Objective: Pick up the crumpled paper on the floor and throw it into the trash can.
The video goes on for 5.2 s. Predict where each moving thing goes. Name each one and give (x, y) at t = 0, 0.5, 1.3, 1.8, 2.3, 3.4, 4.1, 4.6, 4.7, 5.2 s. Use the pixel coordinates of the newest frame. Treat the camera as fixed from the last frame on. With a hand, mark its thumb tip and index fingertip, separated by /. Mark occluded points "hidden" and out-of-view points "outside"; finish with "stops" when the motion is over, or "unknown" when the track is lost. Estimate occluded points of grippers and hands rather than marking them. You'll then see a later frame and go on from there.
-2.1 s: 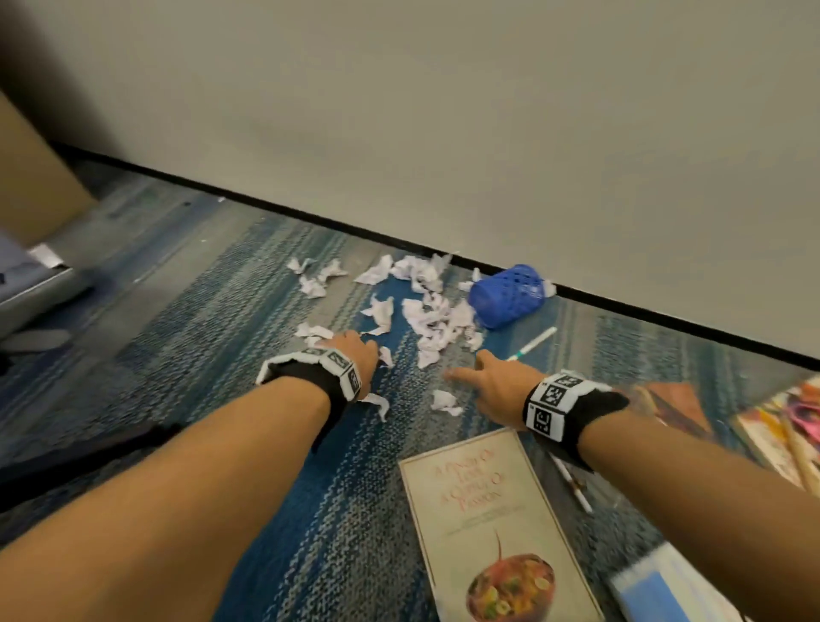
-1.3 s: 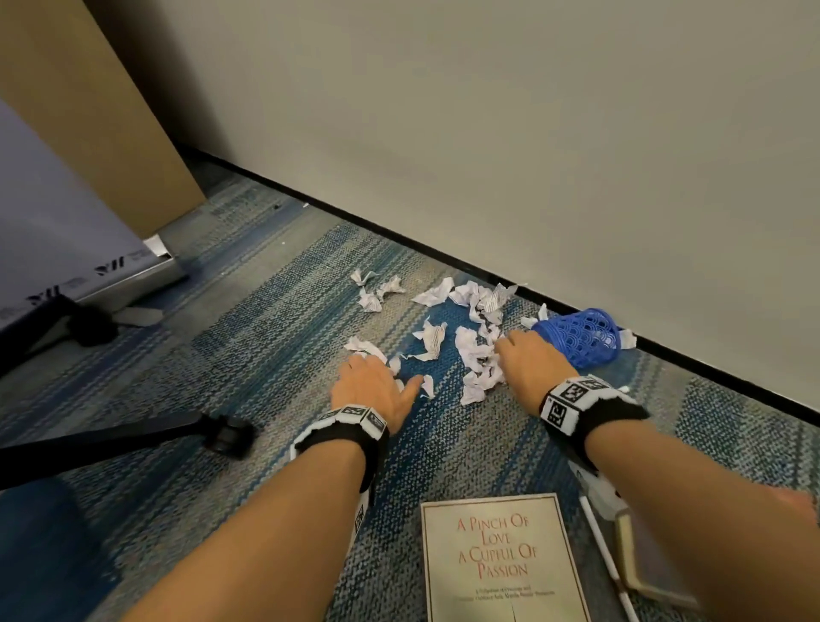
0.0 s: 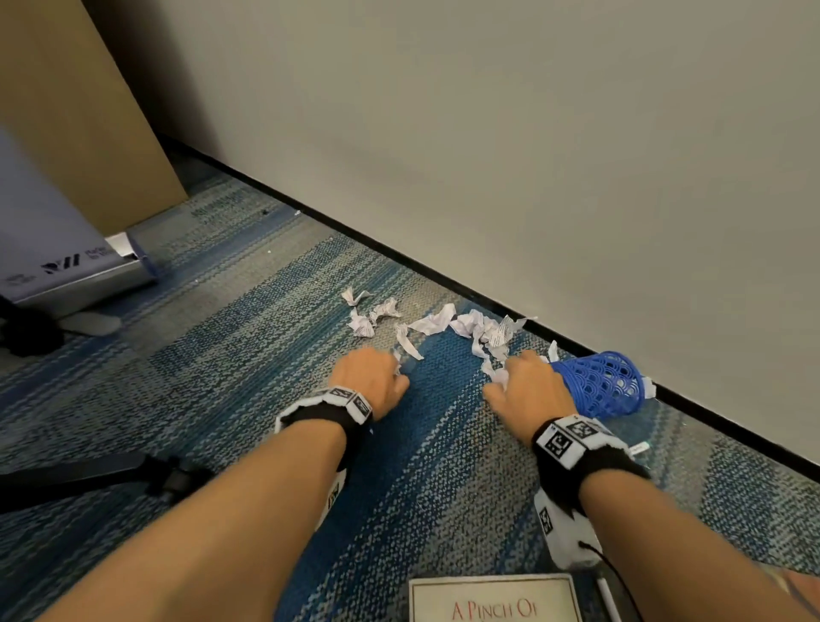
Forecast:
bunch of crumpled white paper: (489, 344) (468, 327) (574, 460) outside hidden hidden hidden hidden hidden hidden
left hand: (400, 370)/(380, 380) (425, 353)/(445, 320) (527, 426)/(526, 433) outside unknown
right hand: (491, 379)/(506, 381) (483, 353)/(479, 324) (572, 474)/(572, 461) outside unknown

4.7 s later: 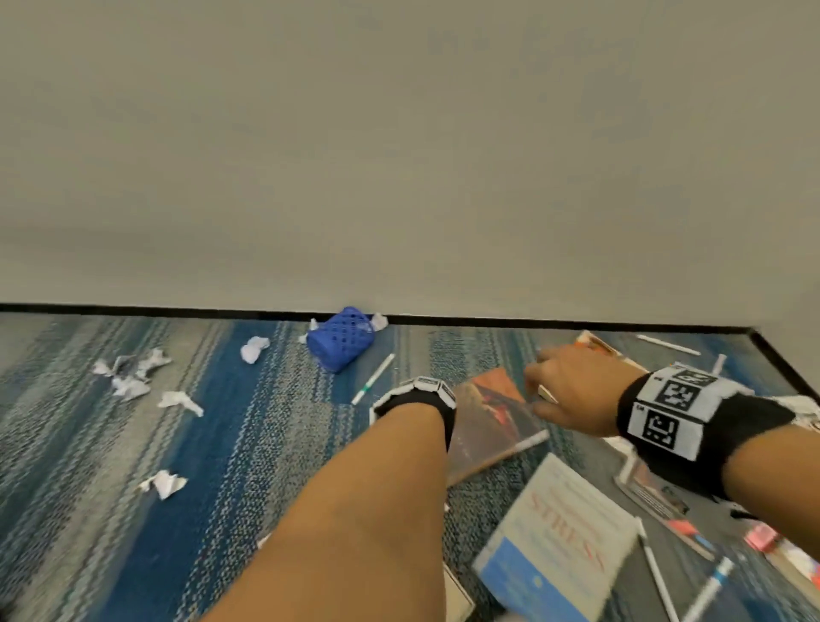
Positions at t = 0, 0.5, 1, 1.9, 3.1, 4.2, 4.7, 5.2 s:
crumpled white paper wad: (254, 349) (254, 349) (254, 349) (254, 347) hidden (112, 440) hidden hidden
small cluster of crumpled paper scraps: (131, 375) (131, 375) (131, 375) (131, 375) (131, 375) (215, 365) (515, 330) outside
blue plastic pen holder: (341, 339) (341, 339) (349, 336) (371, 366) stops
left hand: (454, 419)/(440, 408) (331, 355)/(287, 329) (355, 358)/(322, 331) (272, 354)/(266, 352) (106, 433)/(98, 437) (94, 442)/(79, 454) (439, 357)/(424, 378) outside
right hand: (526, 400)/(527, 393) (411, 350)/(404, 331) (389, 340)/(371, 329) (375, 319)/(364, 327) (194, 361)/(219, 354) (219, 370)/(235, 364) (511, 343)/(529, 348) outside

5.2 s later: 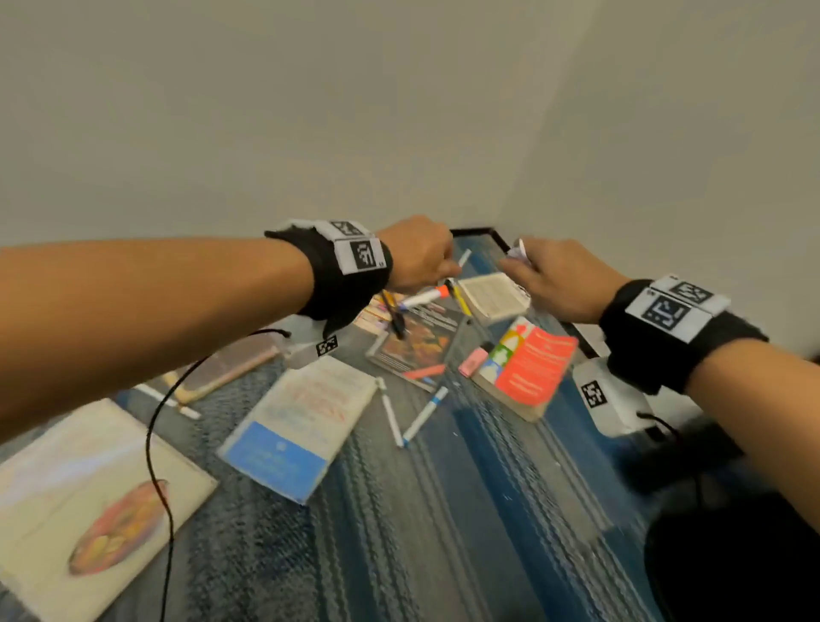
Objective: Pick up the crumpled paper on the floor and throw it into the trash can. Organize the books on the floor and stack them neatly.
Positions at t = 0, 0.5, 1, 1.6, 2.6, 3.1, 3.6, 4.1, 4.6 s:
small cluster of crumpled paper scraps: (518, 251) outside hidden hidden hidden hidden hidden hidden hidden
cream book 'A Pinch of Love': (90, 507) (90, 507) (90, 507) (90, 507) (110, 490) (126, 451) (272, 279) (307, 394) (307, 386)
'Kitchen Secrets' cookbook: (378, 314) (378, 314) (378, 314) (378, 314) (378, 314) (378, 314) (378, 314) (378, 314) (362, 267)
pink-handled scissors: (358, 276) (358, 276) (358, 276) (358, 276) (358, 276) (358, 276) (358, 276) (358, 276) (357, 259)
left hand: (458, 270)/(430, 281) outside outside (455, 296)/(432, 294) (133, 485)/(49, 521) (95, 458)/(47, 454) (231, 264)/(213, 250) (269, 383)/(255, 382) (256, 378)/(246, 380)
right hand: (501, 261)/(518, 277) outside outside (519, 312)/(520, 302) (291, 395)/(292, 378) (349, 368)/(347, 357) (398, 341)/(405, 339) (360, 333)/(381, 300) (370, 282)/(353, 264)

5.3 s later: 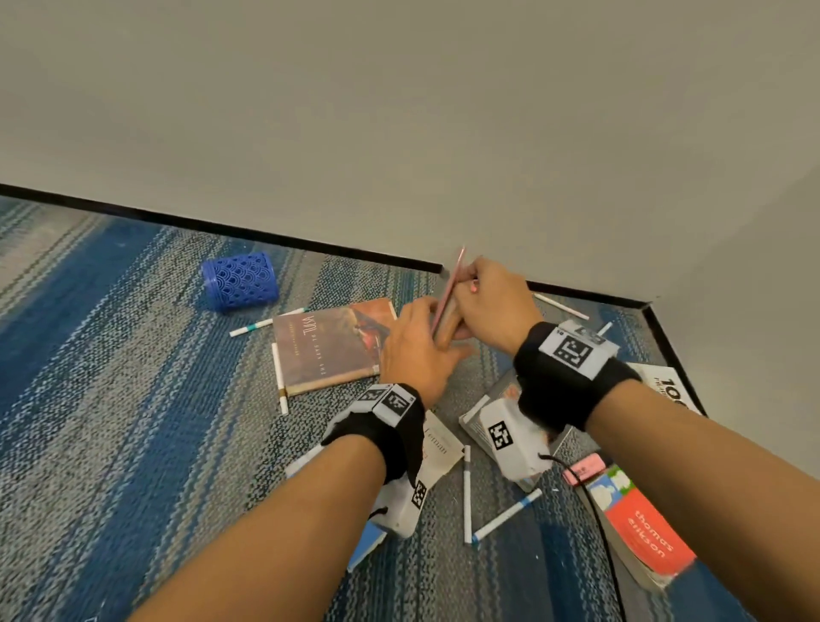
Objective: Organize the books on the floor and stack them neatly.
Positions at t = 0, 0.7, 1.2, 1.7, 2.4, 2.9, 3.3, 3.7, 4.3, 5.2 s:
cream book 'A Pinch of Love': (379, 336) (429, 264) (450, 320) (450, 328) (694, 376) outside (719, 375) (451, 297) (480, 299) (316, 549)
'Kitchen Secrets' cookbook: (450, 292) (419, 352) (455, 415) (459, 410) (628, 449) outside (659, 504) (479, 393) (478, 383) (438, 470)
white and blue 'Stopping Stress' book: (423, 464) (423, 464) (423, 464) (423, 464) (423, 464) (423, 464) (423, 464) (388, 473) (383, 411) (383, 480)
left hand: (470, 344)/(441, 308) (407, 297)/(380, 283) (437, 351)/(421, 348) (436, 362)/(423, 354) (651, 409)/(613, 378) outside (647, 411)/(628, 386) (386, 421)/(342, 410) (377, 411)/(357, 393) (366, 465)/(325, 458)
right hand: (456, 282)/(455, 280) (427, 332)/(426, 318) (531, 339)/(532, 322) (549, 348)/(544, 345) (703, 485)/(708, 489) outside (719, 449)/(692, 437) (474, 344)/(484, 324) (486, 342)/(505, 333) (437, 413)/(463, 447)

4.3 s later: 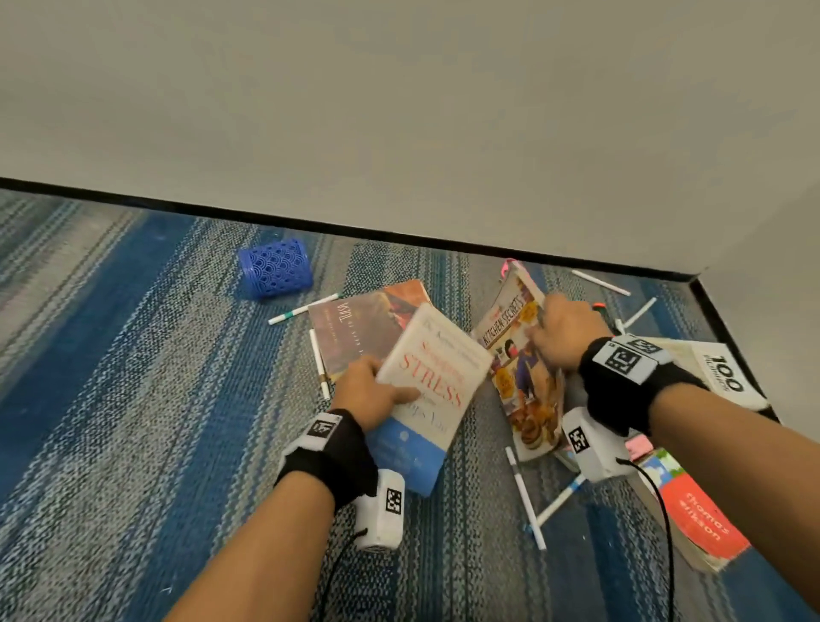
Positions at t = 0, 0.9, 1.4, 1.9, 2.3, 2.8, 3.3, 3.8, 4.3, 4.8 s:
cream book 'A Pinch of Love': (525, 280) (367, 528) stops
'Kitchen Secrets' cookbook: (523, 365) (485, 453) stops
white and blue 'Stopping Stress' book: (425, 395) (427, 463) stops
brown book 'The Keys to Tulsa': (363, 327) (363, 327) (363, 327) (384, 327) (406, 298) (475, 301) (456, 296) (452, 361) (441, 423) (443, 423)
dark 'Manila's Best Restaurants' book: (563, 391) (563, 391) (572, 389) (581, 386) (658, 323) (497, 220) (507, 231) (446, 313) hidden hidden
white marker with brown band: (319, 364) (319, 364) (319, 364) (343, 353) (361, 343) hidden hidden hidden (451, 293) (451, 293)
left hand: (419, 395)/(397, 377) (409, 447)/(368, 440) (349, 357)/(328, 365) (375, 321)/(330, 344) (397, 306)/(391, 292) (434, 270)/(429, 254) (413, 276)/(349, 271) (435, 397)/(418, 357) (444, 438)/(400, 432) (424, 409)/(400, 397)
right hand: (529, 323)/(548, 313) (478, 396)/(506, 429) unknown

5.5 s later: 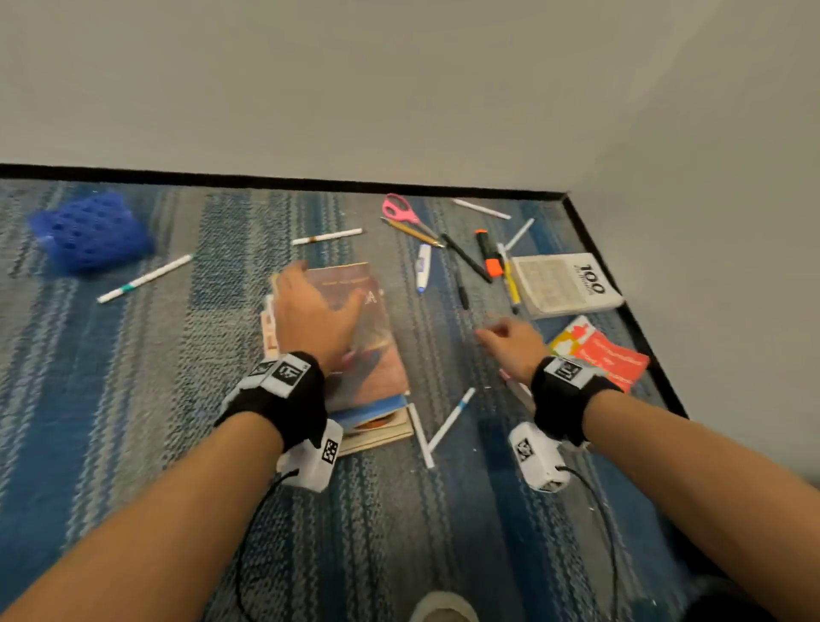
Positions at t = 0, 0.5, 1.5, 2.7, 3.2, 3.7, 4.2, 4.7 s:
cream book 'A Pinch of Love': (247, 500) (247, 500) (247, 500) (247, 500) (247, 500) (351, 453) (320, 335) (289, 215)
'Kitchen Secrets' cookbook: (365, 396) (365, 396) hidden hidden hidden hidden hidden (288, 231)
white and blue 'Stopping Stress' book: (369, 415) (369, 415) (369, 415) (369, 415) (369, 415) (345, 433) (320, 339) (294, 240)
brown book 'The Keys to Tulsa': (346, 336) (326, 320) (326, 320) (326, 320) hidden hidden hidden (317, 263)
red book 'Surrounded by Bad Bosses': (602, 357) (595, 372) (500, 277) (389, 306) (311, 261) (311, 264) (332, 241) (310, 279)
white book '100 Filipinos': (565, 283) (565, 283) (571, 279) (467, 291) (339, 342) (331, 352) (351, 355) (324, 332)
left hand: (362, 292)/(315, 272) (570, 398)/(557, 359) (467, 268)/(462, 268) (396, 266)/(399, 288) (311, 317)/(267, 336) (300, 313)/(314, 330) (326, 344)/(304, 312) (288, 354)/(235, 254)
right hand: (467, 331)/(476, 346) (577, 370)/(578, 390) (579, 278)/(613, 301) (520, 193)/(493, 201) (345, 307)/(363, 300) (340, 323)/(337, 328) (356, 326)/(368, 300) (327, 336)/(344, 258)

